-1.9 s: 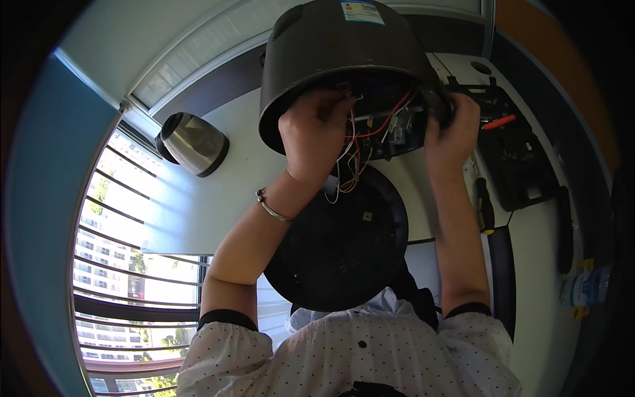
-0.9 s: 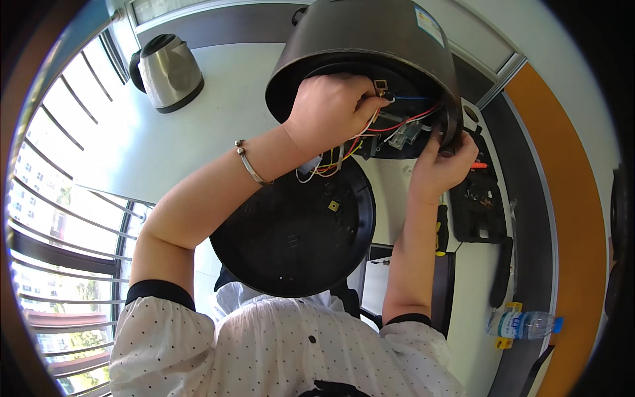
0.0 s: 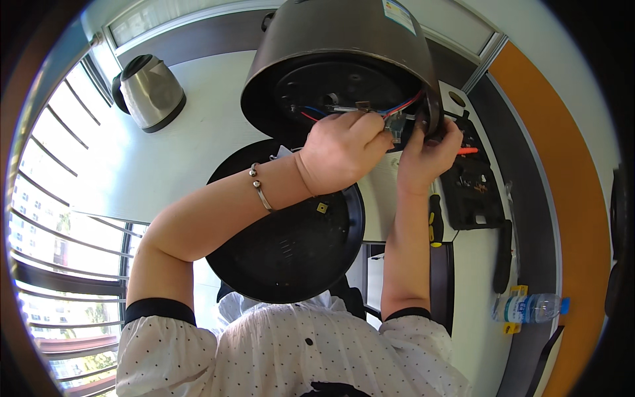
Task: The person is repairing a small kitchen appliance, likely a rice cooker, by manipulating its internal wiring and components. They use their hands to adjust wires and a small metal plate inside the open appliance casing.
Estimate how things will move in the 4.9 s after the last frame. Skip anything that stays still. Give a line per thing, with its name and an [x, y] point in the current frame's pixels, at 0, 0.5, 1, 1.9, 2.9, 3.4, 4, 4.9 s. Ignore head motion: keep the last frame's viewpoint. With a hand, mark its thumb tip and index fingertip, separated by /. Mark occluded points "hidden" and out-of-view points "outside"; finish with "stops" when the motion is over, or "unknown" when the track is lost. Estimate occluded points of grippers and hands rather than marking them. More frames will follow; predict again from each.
small metal switch plate: [395, 125] [392, 127] [388, 128] [381, 127] [388, 125] [384, 125] [388, 127] [393, 130]
colored wire bundle with white connector: [387, 113] [385, 112] [358, 125] [352, 116] [351, 127] [355, 124] [364, 123] [353, 131]
left hand: [379, 146]/[383, 139] [375, 144]/[384, 127] [370, 147]/[381, 128] [366, 144]/[375, 125] [354, 162]/[363, 141] [360, 140]/[361, 132] [381, 148]/[383, 143] [372, 175]/[384, 144]
right hand: [418, 121]/[436, 119] [413, 122]/[433, 120] [392, 148]/[437, 131] [372, 145]/[407, 133] [377, 140]/[414, 133] [375, 140]/[411, 134] [376, 142]/[408, 132] [377, 137]/[410, 130]

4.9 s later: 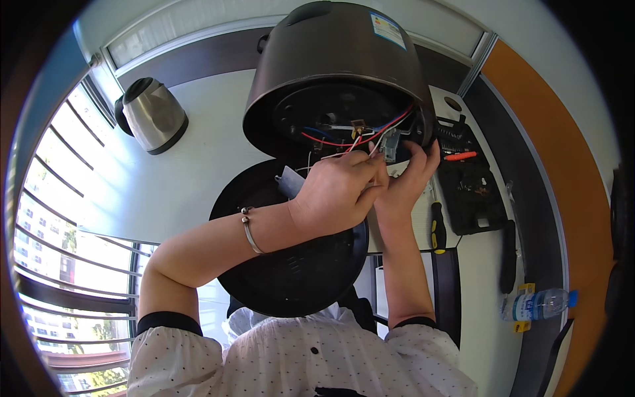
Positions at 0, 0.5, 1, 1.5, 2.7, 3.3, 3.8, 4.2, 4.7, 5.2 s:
dark gray rice cooker body: [339, 81] [340, 84] [342, 85] [344, 86] [341, 83] [344, 85] [345, 85] [346, 84] [347, 85] [352, 85]
small metal switch plate: [391, 144] [396, 143] [409, 145] [410, 149] [407, 146] [404, 145] [408, 144] stops
colored wire bundle with white connector: [352, 147] [332, 165] [332, 165] [332, 165] [344, 155] [341, 164] [344, 162] stops
left hand: [373, 189]/[383, 159] [279, 182]/[285, 152] [211, 161]/[214, 153] [226, 174]/[230, 171] [336, 164]/[352, 144] [329, 160]/[349, 148] [322, 160]/[340, 148] [325, 162]/[340, 150] [325, 165]/[341, 149] [322, 161]/[345, 149]
right hand: [376, 151]/[408, 143] [380, 148]/[411, 145] [395, 146]/[428, 146] [395, 147]/[428, 147] [394, 150]/[421, 147] [384, 150]/[426, 146] [395, 150]/[427, 145] [396, 149]/[428, 145] stops

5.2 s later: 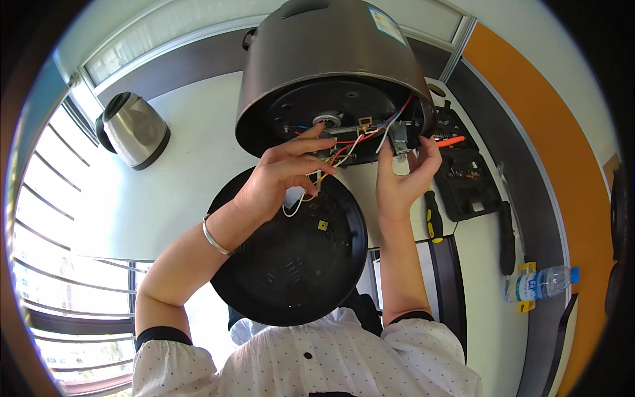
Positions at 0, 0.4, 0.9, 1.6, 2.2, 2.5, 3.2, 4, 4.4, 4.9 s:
dark gray rice cooker body: [333, 79] [336, 79] [337, 81] [341, 82] [344, 82] [343, 81] [342, 83] [346, 81] [345, 82] [355, 82]
small metal switch plate: [399, 138] [390, 134] [390, 129] [386, 129] [385, 131] [381, 132] [373, 133] [370, 133] [373, 134] [377, 134]
colored wire bundle with white connector: [336, 158] [331, 155] [325, 154] [334, 148] [328, 160] [312, 181] [312, 178] stops
left hand: [309, 161]/[332, 146] [307, 161]/[327, 145] [303, 158]/[322, 139] [332, 160]/[353, 145] [352, 132]/[371, 120] [356, 138]/[374, 122] [351, 128]/[367, 119] [345, 127]/[365, 117] [350, 130]/[374, 120] [348, 132]/[374, 119]
right hand: [382, 143]/[420, 137] [375, 144]/[416, 136] [377, 142]/[417, 136] [374, 143]/[416, 137] [371, 144]/[418, 139] [369, 145]/[417, 138] [364, 151]/[414, 136] [372, 148]/[414, 136] [376, 152]/[418, 132] [362, 156]/[416, 136]

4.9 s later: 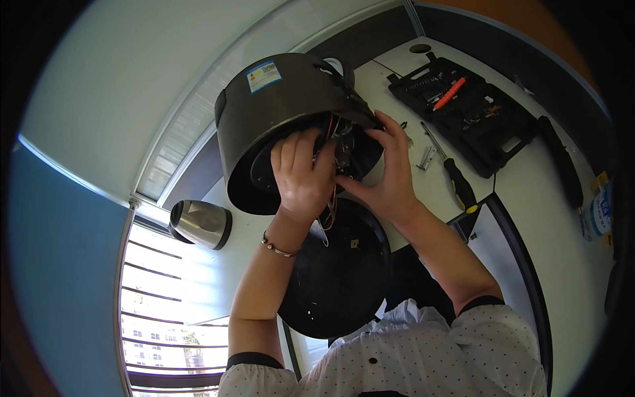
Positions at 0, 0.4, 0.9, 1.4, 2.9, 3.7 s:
dark gray rice cooker body: [292, 127] [292, 127] [292, 127] [297, 126] [320, 125] [304, 122]
small metal switch plate: [343, 150] [346, 149] [346, 148] [346, 147] [319, 147] [335, 151]
colored wire bundle with white connector: [332, 202] [334, 202] [335, 205] [336, 200] [331, 187] [338, 188]
left hand: [324, 162]/[332, 140] [323, 166]/[332, 145] [336, 172]/[336, 150] [336, 165]/[334, 149] [307, 159]/[305, 146] [321, 163]/[321, 145]
right hand: [344, 174]/[372, 129] [347, 167]/[374, 132] [352, 167]/[371, 137] [358, 168]/[377, 132] [377, 165]/[383, 141] [360, 170]/[350, 150]

